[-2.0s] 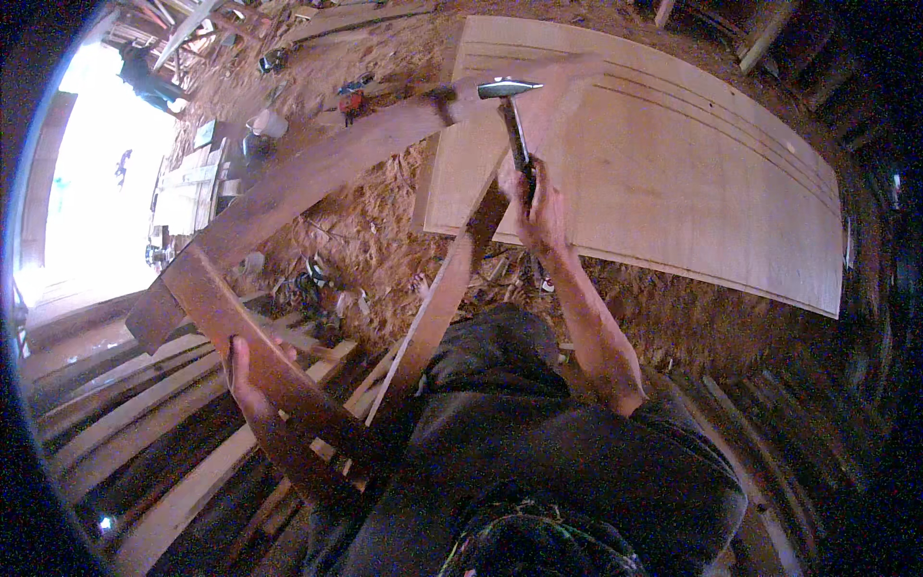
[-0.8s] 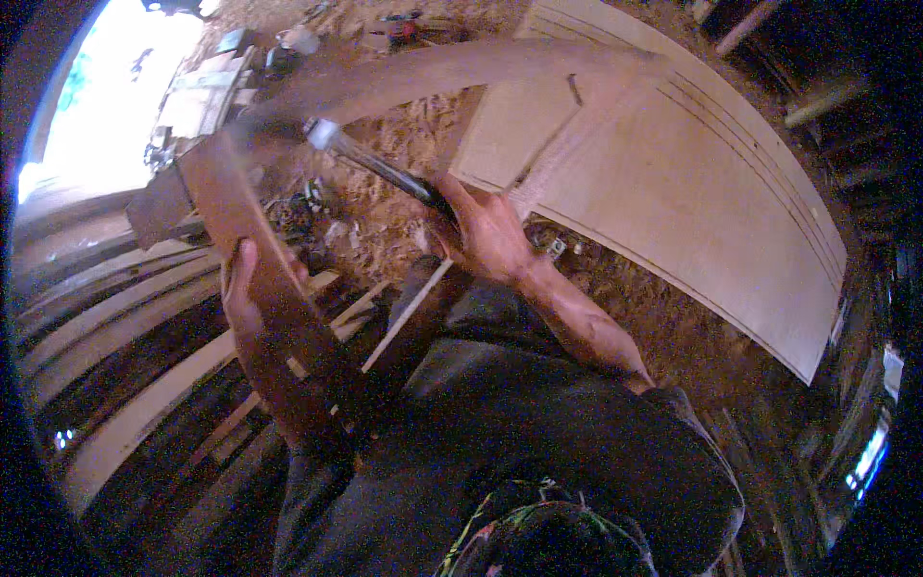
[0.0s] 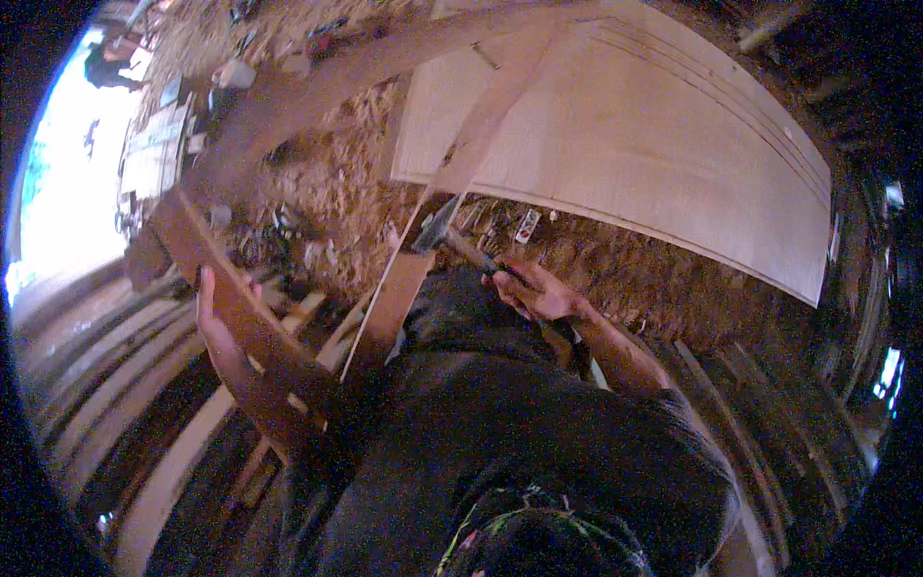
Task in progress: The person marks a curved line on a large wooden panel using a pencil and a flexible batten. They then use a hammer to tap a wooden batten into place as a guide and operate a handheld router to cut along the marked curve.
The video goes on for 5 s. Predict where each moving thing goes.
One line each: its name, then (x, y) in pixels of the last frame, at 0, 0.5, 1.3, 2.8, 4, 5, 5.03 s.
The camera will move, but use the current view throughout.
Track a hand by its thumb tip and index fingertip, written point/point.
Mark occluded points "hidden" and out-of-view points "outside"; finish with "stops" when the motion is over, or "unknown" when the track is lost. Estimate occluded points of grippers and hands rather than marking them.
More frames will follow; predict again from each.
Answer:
hammer with dark handle: (490, 265) (544, 107) (637, 150) stops
triangular wooden frame: (430, 216) (439, 178) (426, 183) (460, 115) (467, 110) (454, 114) (454, 115)
left hand: (202, 267)/(225, 265) (220, 255)/(239, 257) (391, 219)/(390, 152) (357, 93)/(343, 76) (361, 90)/(343, 73) (349, 93)/(332, 75) (348, 94)/(331, 76)
right hand: (498, 266)/(495, 277) (541, 82)/(526, 95) (600, 152)/(580, 146) (452, 194)/(455, 196) (465, 191)/(467, 197) (460, 189)/(460, 195) (459, 190)/(460, 198)

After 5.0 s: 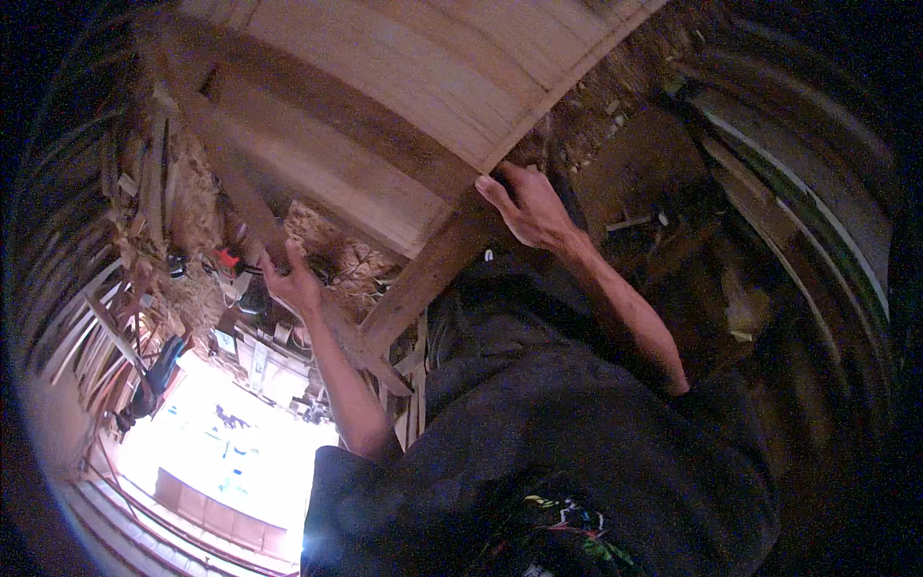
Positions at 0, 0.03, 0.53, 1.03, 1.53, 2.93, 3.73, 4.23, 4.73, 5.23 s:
triangular wooden frame: (368, 123) (368, 123) (343, 92) (343, 96) (344, 101) (375, 114) (366, 118) (360, 103) (359, 101) (337, 79)
left hand: (291, 240)/(263, 247) (292, 240)/(265, 247) (252, 174)/(222, 181) (228, 108)/(199, 125) (227, 115)/(200, 131) (226, 110)/(198, 123) (227, 110)/(197, 124) (315, 85)/(248, 88) (339, 75)/(275, 78) (333, 72)/(278, 79)
right hand: (479, 181)/(484, 170) (479, 181)/(486, 171) (490, 175)/(495, 171) (487, 179)/(492, 165) (485, 178)/(495, 178) (483, 173)/(485, 167) (483, 177)/(491, 174) (488, 174)/(494, 165) (563, 58)/(579, 50) outside

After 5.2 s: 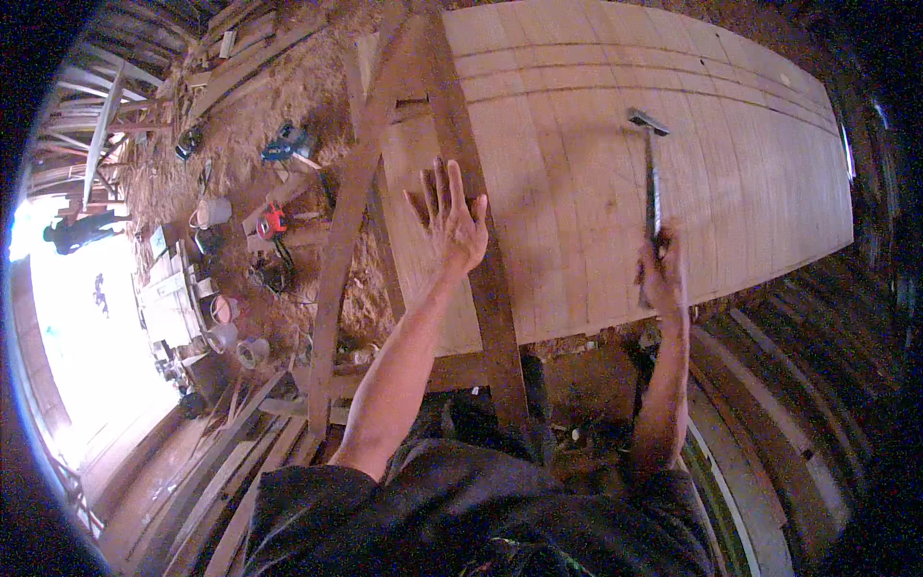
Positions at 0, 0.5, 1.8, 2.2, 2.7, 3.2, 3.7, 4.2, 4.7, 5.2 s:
hammer with dark handle: (653, 202) (450, 221) (450, 215) (449, 214) (512, 130) (485, 75) (477, 50) (473, 70) (520, 123) (617, 316)
right hand: (641, 246)/(653, 233) (468, 280)/(492, 221) (461, 249)/(472, 215) (458, 250)/(472, 212) (519, 180)/(518, 163) (495, 100)/(506, 83) (479, 84)/(494, 62) (481, 94)/(489, 68) (509, 132)/(521, 128) (608, 334)/(602, 330)

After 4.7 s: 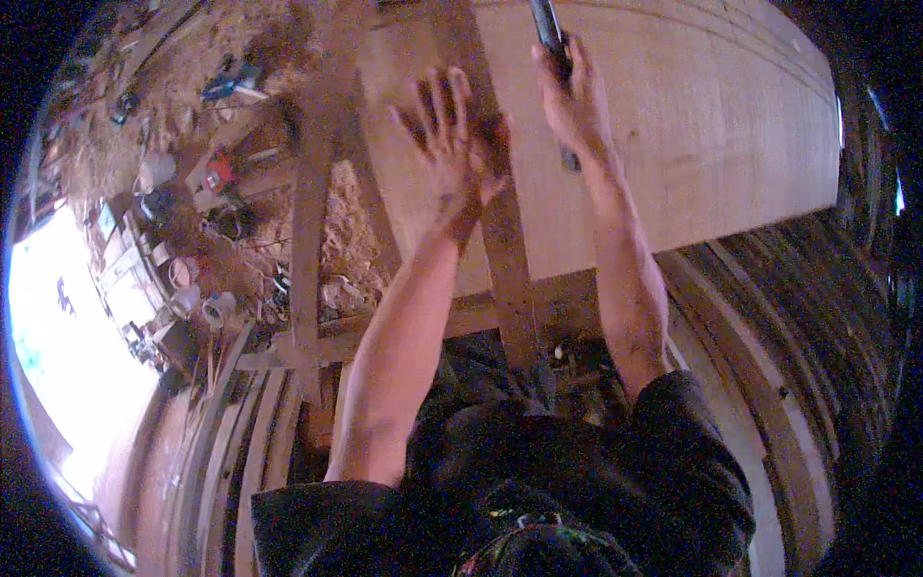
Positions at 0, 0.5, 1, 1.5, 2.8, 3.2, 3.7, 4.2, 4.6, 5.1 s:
hammer with dark handle: (551, 40) (631, 255) (618, 275) (539, 289) (542, 287) (552, 273) (543, 241) (441, 129) (558, 228) (563, 279)
triangular wooden frame: (490, 137) (490, 137) (472, 197) (452, 188) (473, 176) (466, 152) (466, 152) (496, 114) (486, 142) (466, 169)
left hand: (510, 121)/(454, 71) (497, 131)/(444, 84) (507, 313)/(473, 293) (487, 288)/(474, 269) (502, 293)/(482, 270) (494, 317)/(480, 304) (341, 176)/(308, 166) (364, 62)/(348, 60) (340, 84)/(303, 76) (462, 321)/(469, 280)
right hand: (536, 49)/(546, 44) (623, 275)/(614, 269) (612, 300)/(602, 300) (549, 321)/(543, 313) (550, 316)/(557, 288) (557, 308)/(571, 280) (529, 284)/(535, 270) (446, 177)/(455, 176) (534, 248)/(538, 241) (544, 310)/(556, 294)

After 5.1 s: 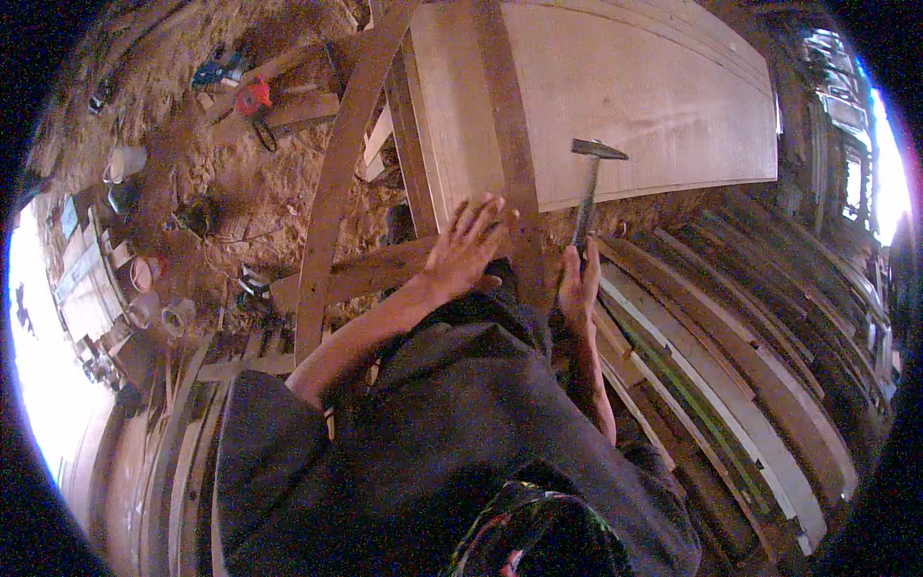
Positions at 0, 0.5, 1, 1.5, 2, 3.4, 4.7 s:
hammer with dark handle: (583, 219) (549, 119) (536, 66) (574, 170) (566, 239) (529, 55) (663, 103)
left hand: (492, 263)/(508, 212) (513, 239)/(531, 205) (510, 237)/(530, 205) (513, 233)/(531, 204) (504, 229)/(518, 205) (500, 95)/(505, 66) (494, 94)/(501, 65)
right hand: (570, 246)/(575, 236) (545, 152)/(557, 136) (528, 90)/(540, 77) (561, 196)/(574, 184) (559, 259)/(571, 242) (534, 84)/(541, 76) (653, 120)/(664, 115)

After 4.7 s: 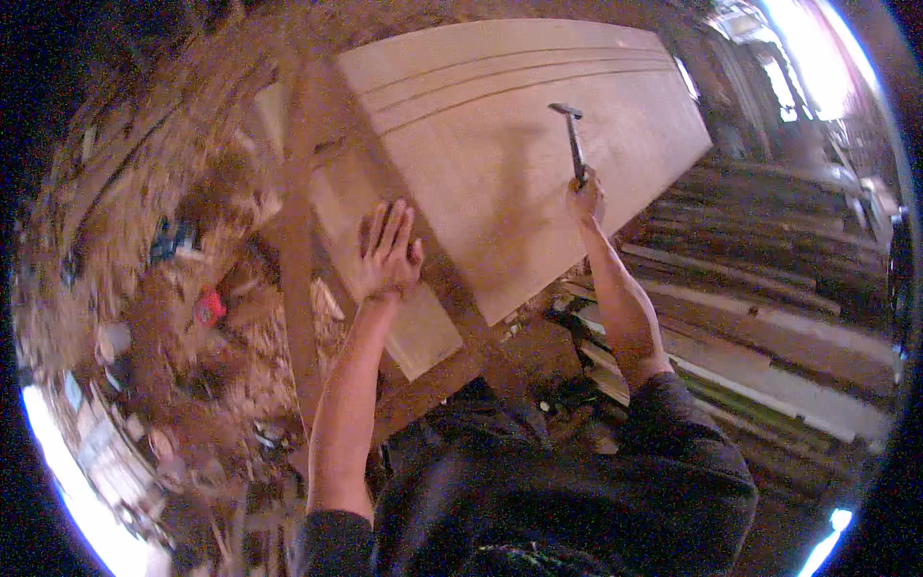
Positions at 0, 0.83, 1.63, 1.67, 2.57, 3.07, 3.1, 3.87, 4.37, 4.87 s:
hammer with dark handle: (578, 159) (619, 159) stops
blue-grey handheld router: hidden hidden (554, 223) (554, 223) (446, 193) (463, 214) (470, 218) (643, 320) (628, 320) (615, 316)
left hand: (416, 239)/(412, 208) (396, 225)/(388, 196) (552, 307)/(545, 294) (539, 305)/(532, 293) (476, 198)/(460, 191) (484, 224)/(462, 224) (489, 232)/(466, 231) (635, 328)/(625, 341) (649, 313)/(657, 325) (636, 353)/(626, 323)
right hand: (576, 178)/(585, 166) (506, 465)/(505, 465) (485, 376)/(499, 366) (486, 376)/(500, 367) (546, 345)/(554, 343) (534, 351)/(541, 346) (533, 350)/(540, 346) (620, 323)/(640, 305) (631, 300)/(646, 278) (614, 307)/(631, 284)

